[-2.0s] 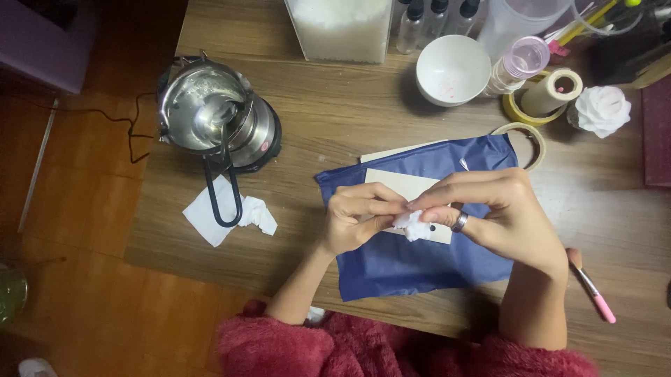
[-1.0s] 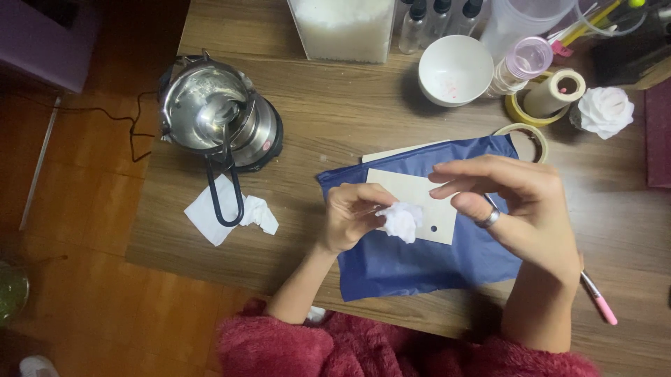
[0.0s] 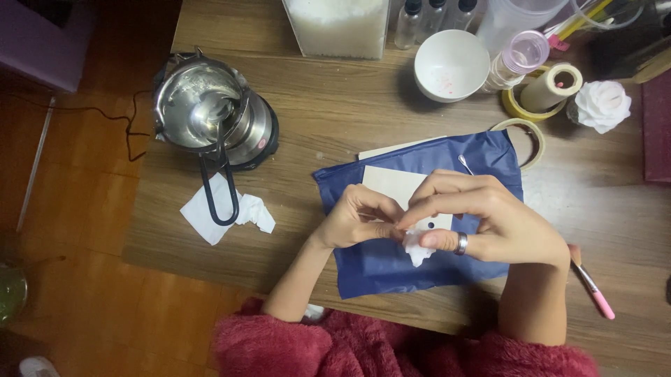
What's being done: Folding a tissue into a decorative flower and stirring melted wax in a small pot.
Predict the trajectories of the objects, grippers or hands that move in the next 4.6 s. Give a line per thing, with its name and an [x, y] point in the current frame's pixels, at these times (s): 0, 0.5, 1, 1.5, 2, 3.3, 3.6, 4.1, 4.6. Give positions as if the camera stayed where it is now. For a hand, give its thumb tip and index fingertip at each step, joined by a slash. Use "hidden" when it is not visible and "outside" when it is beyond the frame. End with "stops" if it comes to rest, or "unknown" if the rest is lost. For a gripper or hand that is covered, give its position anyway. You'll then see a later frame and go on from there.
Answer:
small white flower: [416, 247] [414, 250] [414, 243] [403, 195] [407, 209] [396, 199] [397, 204] [385, 188] [374, 195]
left hand: [402, 236]/[405, 231] [400, 236]/[405, 229] [397, 232]/[403, 222] [389, 193]/[390, 185] [391, 201]/[393, 199] [379, 197]/[384, 194] [381, 201]/[384, 198] [367, 192]/[369, 189] [361, 202]/[356, 193]
right hand: [419, 245]/[399, 230] [415, 245]/[402, 241] [421, 231]/[410, 219] [418, 179]/[403, 172] [409, 189]/[402, 193] [408, 188]/[398, 183] [407, 191]/[398, 188] [388, 219]/[385, 170] [384, 211]/[397, 188]

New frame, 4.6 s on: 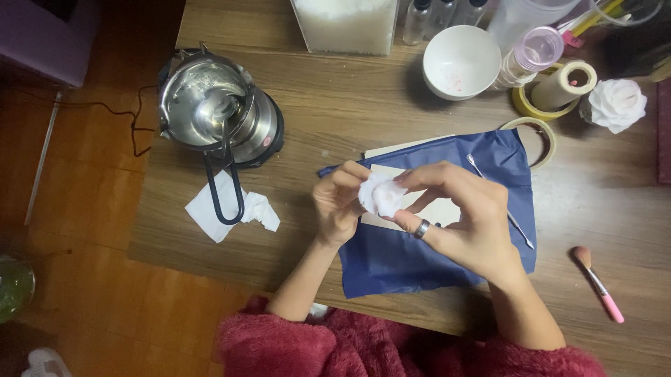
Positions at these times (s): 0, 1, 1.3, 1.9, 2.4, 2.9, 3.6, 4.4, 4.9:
small white flower: [382, 196] [377, 199] [376, 198] [378, 195] [383, 187] [378, 175] [385, 179] [379, 175] [377, 178]
left hand: [368, 202]/[363, 193] [377, 212]/[370, 186] [375, 213]/[370, 175] [383, 209]/[383, 173] [385, 199]/[387, 170] [369, 179]/[386, 158] [384, 187]/[376, 160] [375, 179]/[380, 168] [377, 184]/[381, 176]
right hand: [392, 213]/[406, 190] [392, 206]/[391, 199] [393, 208]/[406, 180] [396, 200]/[405, 173] [394, 190]/[398, 173] [395, 183]/[402, 167] [387, 195]/[403, 167] [396, 183]/[393, 182] [399, 186]/[391, 187]

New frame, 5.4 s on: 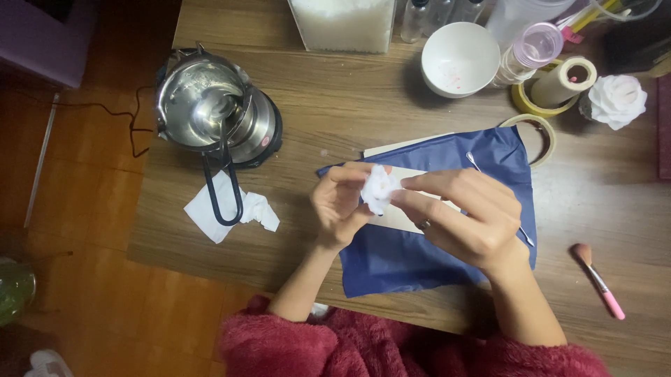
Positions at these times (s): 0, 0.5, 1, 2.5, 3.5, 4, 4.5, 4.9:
small white flower: [380, 188] [374, 191] [383, 191] [386, 190] [381, 209] [377, 202] [369, 194] [388, 207]
left hand: [383, 205]/[371, 177] [374, 196]/[366, 177] [382, 198]/[374, 179] [386, 197]/[378, 178] [377, 220]/[381, 192] [365, 205]/[376, 191] [369, 203]/[368, 177] [383, 213]/[385, 194]
right hand: [416, 190]/[397, 202] [405, 215]/[391, 209] [404, 212]/[395, 211] [402, 205]/[393, 201] [396, 227]/[389, 197] [413, 202]/[392, 199] [401, 207]/[406, 193] [404, 200]/[408, 200]

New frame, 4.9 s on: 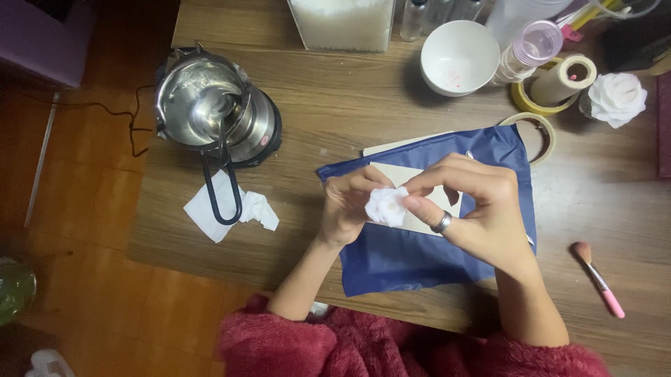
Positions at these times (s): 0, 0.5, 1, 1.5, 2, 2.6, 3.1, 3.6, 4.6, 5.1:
small white flower: [387, 205] [370, 185] [382, 189] [373, 180] [357, 167] [363, 187] [371, 194] [401, 208] stops
left hand: [382, 212]/[384, 192] [365, 199]/[364, 175] [373, 193]/[377, 175] [380, 191]/[374, 182] [363, 181]/[362, 174] [374, 192]/[373, 191] [378, 189]/[374, 183] [400, 196]/[403, 185] [396, 203]/[402, 186] [394, 201]/[401, 185]
right hand: [402, 198]/[407, 198] [397, 206]/[401, 185] [389, 198]/[396, 186] [380, 192]/[386, 183] [370, 193]/[368, 184] [373, 186]/[366, 177] [372, 186]/[371, 179] [415, 202]/[414, 190] [413, 202]/[411, 200] [414, 200]/[413, 200]

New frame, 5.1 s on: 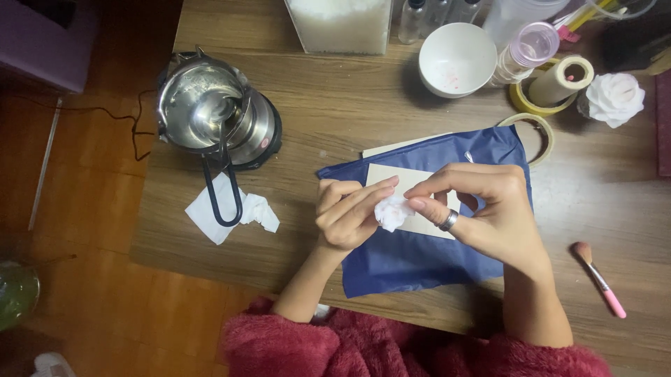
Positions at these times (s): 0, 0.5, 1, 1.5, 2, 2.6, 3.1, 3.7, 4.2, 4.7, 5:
small white flower: [393, 212] [393, 214] [382, 224] [373, 223] [355, 218] [384, 218] [379, 193] [383, 189] [372, 178] [380, 178] [390, 185]
steel melting pot with black handle: [202, 104] [202, 104] [202, 104] [333, 96] [379, 117] [427, 204] [410, 214] [417, 213] stops
metal spoon: [223, 125] [223, 125] [223, 125] [223, 125] [354, 142] [423, 236] [410, 245] [420, 246] [423, 242] [471, 204] [457, 205]
left hand: [389, 201]/[396, 186] [387, 198]/[394, 187] [382, 227]/[384, 212] [378, 227]/[369, 230] [350, 211]/[363, 213] [366, 215]/[373, 198] [357, 191]/[364, 181] [361, 197]/[365, 187] [350, 194]/[349, 186] [362, 196]/[359, 174] [367, 194]/[364, 192]
right hand: [408, 201]/[408, 201] [408, 199]/[405, 198] [427, 162]/[414, 167] [347, 145]/[328, 149] [391, 173]/[383, 162] [453, 273]/[438, 256] [443, 286]/[428, 277] [450, 265]/[461, 259] [426, 317]/[431, 262] [512, 202]/[502, 198] [496, 200]/[485, 200]

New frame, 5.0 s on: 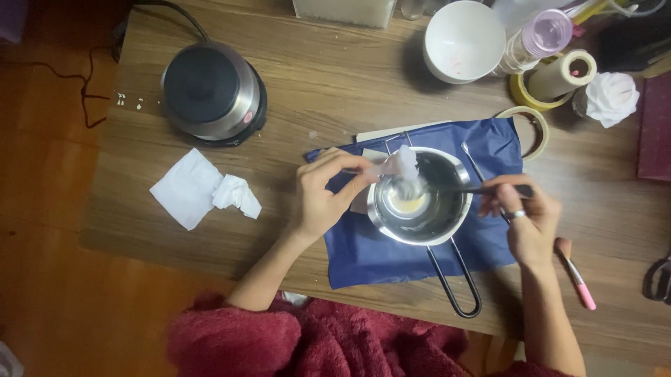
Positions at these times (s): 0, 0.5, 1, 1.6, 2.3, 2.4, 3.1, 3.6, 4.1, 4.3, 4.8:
small white flower: [402, 165] [406, 164] [411, 188] [421, 197] [423, 194] [424, 194] [420, 194] [404, 212] [391, 209] [393, 203] [411, 193]
metal spoon: [461, 190] [487, 207] [518, 185] [516, 191] [515, 190] [518, 191] [503, 213] [509, 189] [464, 192] [454, 196] [489, 194]
left hand: [376, 173]/[372, 172] [384, 167]/[379, 167] [403, 183]/[393, 182] [405, 190]/[398, 186] [403, 186]/[399, 187] [401, 184]/[401, 186] [394, 182]/[399, 186] [384, 194]/[381, 191] [369, 190]/[372, 189] [367, 186]/[372, 186] [386, 180]/[387, 179]
right hand: [502, 187]/[489, 186] [539, 191]/[526, 194] [602, 180]/[578, 186] [602, 189]/[577, 194] [606, 195]/[580, 197] [608, 200]/[583, 201] [599, 256]/[582, 246] [573, 194]/[553, 196] [504, 189]/[485, 193] [494, 185]/[480, 190] [536, 177]/[528, 184]

